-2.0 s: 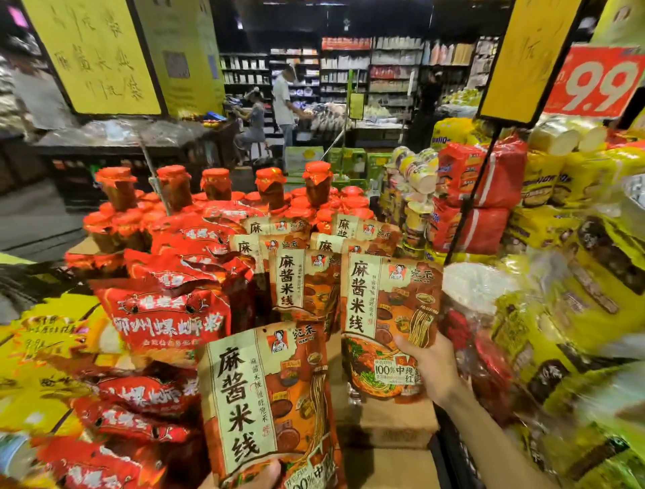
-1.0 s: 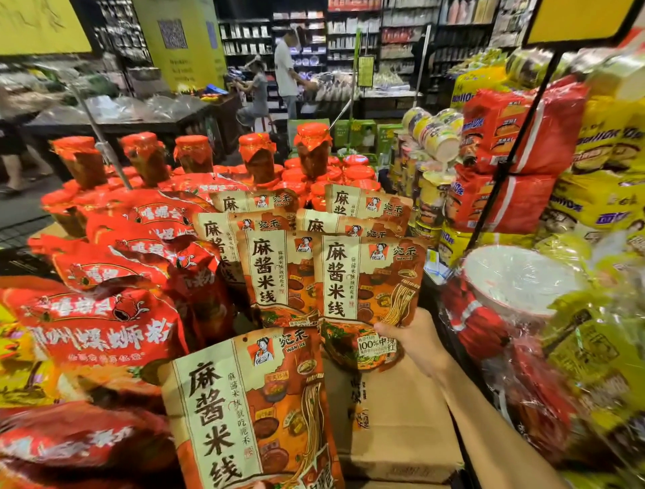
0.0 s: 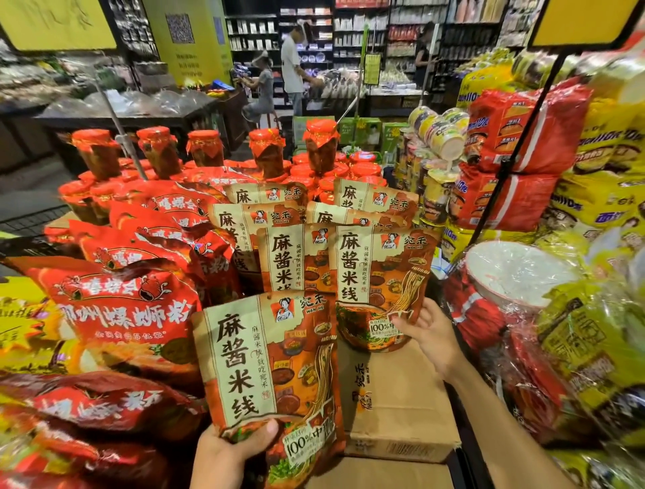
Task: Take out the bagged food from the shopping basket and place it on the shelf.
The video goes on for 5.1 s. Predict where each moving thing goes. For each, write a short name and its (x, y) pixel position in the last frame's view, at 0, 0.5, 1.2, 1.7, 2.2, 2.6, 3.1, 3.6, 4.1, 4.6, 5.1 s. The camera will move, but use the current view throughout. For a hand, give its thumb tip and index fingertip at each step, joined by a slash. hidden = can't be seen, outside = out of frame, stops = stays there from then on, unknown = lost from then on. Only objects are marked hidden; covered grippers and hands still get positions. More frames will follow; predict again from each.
orange sesame rice noodle pouch: hidden (291, 315) (279, 291) (278, 288) (283, 287) (282, 288) (283, 281) stops

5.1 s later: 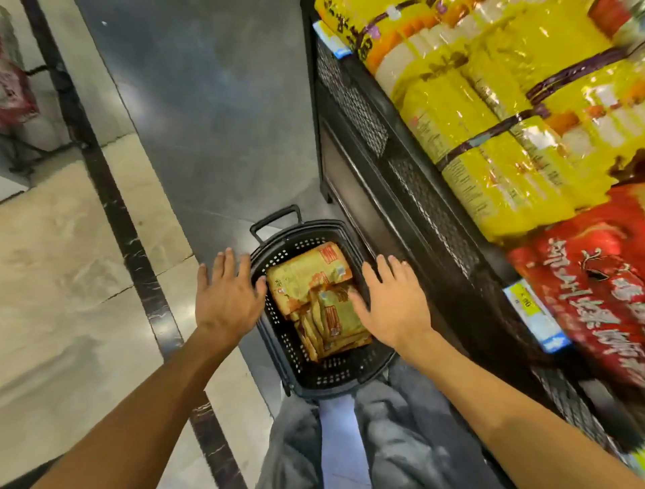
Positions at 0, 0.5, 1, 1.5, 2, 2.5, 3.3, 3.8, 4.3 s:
orange sesame rice noodle pouch: (339, 315) (339, 315) (340, 317) (341, 317) (334, 329) (347, 308) hidden hidden hidden
orange sesame rice noodle pouch: (307, 274) (307, 274) (315, 276) (315, 280) (305, 288) (263, 281) hidden hidden hidden
left hand: (264, 275)/(247, 251) (293, 287)/(286, 268) (306, 279)/(295, 262) (307, 283)/(299, 269) (302, 292)/(301, 276) (262, 289)/(261, 267) unknown
right hand: (351, 291)/(370, 268) (345, 331)/(362, 326) (344, 311)/(364, 323) (342, 313)/(347, 322) (336, 333)/(344, 327) (341, 323)/(350, 303) unknown

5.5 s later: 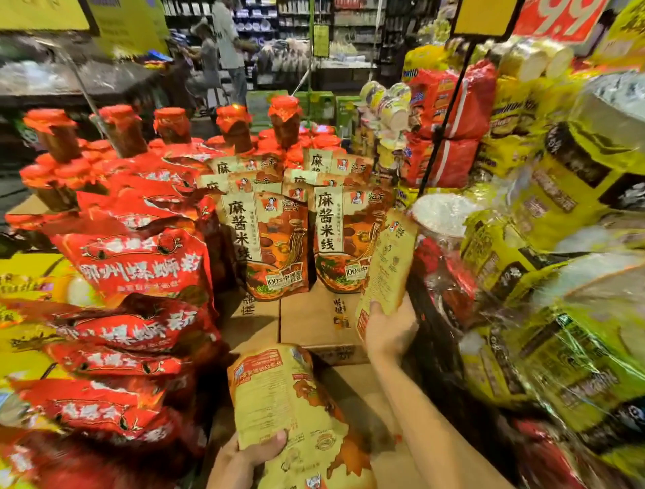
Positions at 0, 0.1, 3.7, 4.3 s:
orange sesame rice noodle pouch: (386, 274) (375, 270) (360, 248) (360, 248)
orange sesame rice noodle pouch: (292, 423) (289, 419) (314, 356) (306, 271)
left hand: (279, 455)/(256, 435) (283, 453)/(266, 431) (286, 347)/(317, 370) (296, 408)/(277, 381)
right hand: (373, 301)/(390, 285) (357, 301)/(375, 283) (335, 376)/(336, 349) (309, 314)/(314, 292)

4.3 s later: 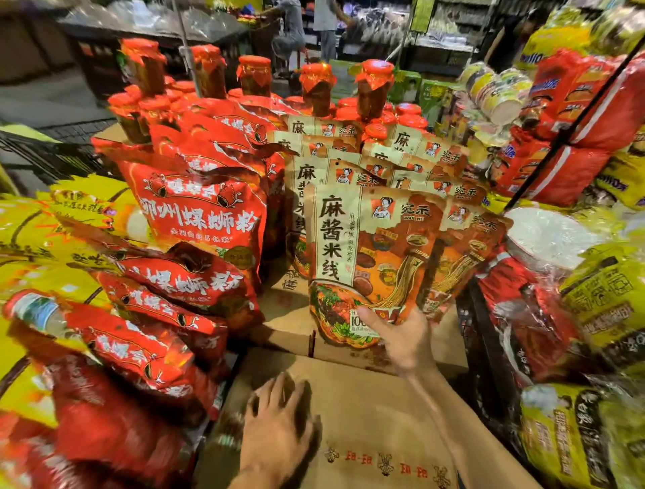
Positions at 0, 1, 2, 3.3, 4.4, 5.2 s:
orange sesame rice noodle pouch: (368, 264) (320, 258) (308, 246) stops
left hand: (319, 407)/(304, 370) (316, 413)/(301, 367) (319, 374)/(306, 341) unknown
right hand: (358, 312)/(369, 288) (327, 289)/(334, 272) (345, 293)/(368, 274) outside outside outside

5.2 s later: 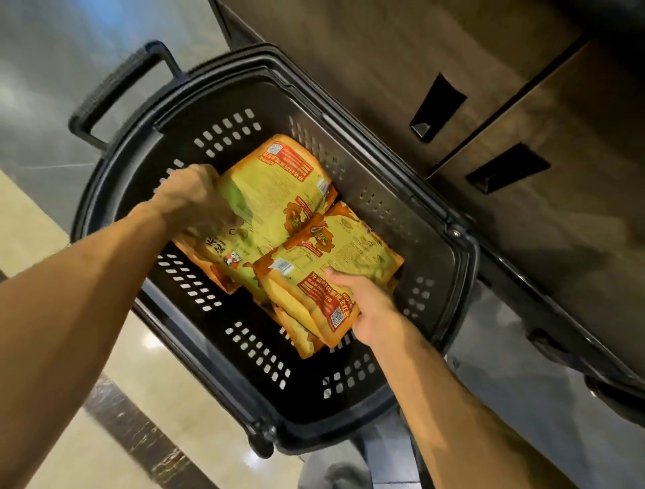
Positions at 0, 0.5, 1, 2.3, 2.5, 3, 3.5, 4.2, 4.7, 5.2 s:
orange sesame rice noodle pouch: (260, 207) (267, 211) (274, 215) hidden hidden hidden hidden hidden hidden hidden
right hand: (321, 274)/(324, 275) (354, 251)/(348, 252) (347, 263)/(348, 263) unknown

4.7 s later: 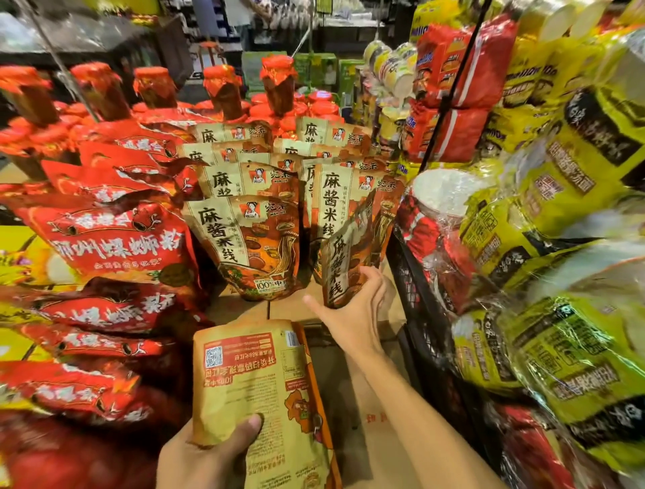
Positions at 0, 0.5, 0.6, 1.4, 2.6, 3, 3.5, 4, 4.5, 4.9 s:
orange sesame rice noodle pouch: (348, 252) (348, 270) (345, 271) (352, 257) (356, 245) stops
orange sesame rice noodle pouch: (262, 408) (267, 412) (270, 411) (281, 417) (325, 296) (271, 270) (268, 263) (254, 263) (242, 269) (244, 271)
left hand: (269, 429)/(257, 406) (281, 435)/(266, 418) (299, 447)/(276, 416) (289, 441)/(274, 414) (277, 389)/(272, 373) (287, 415)/(272, 372) (291, 417)/(270, 373) (290, 414)/(270, 372) (288, 417)/(268, 370) (279, 358)/(260, 320)
right hand: (306, 300)/(356, 268) (338, 304)/(371, 255) (340, 302)/(359, 257) (353, 288)/(368, 257) (315, 328)/(327, 303) (278, 304)/(283, 295) (274, 304)/(283, 290) (265, 304)/(273, 289) (267, 303)/(282, 288) (289, 284)/(306, 260)

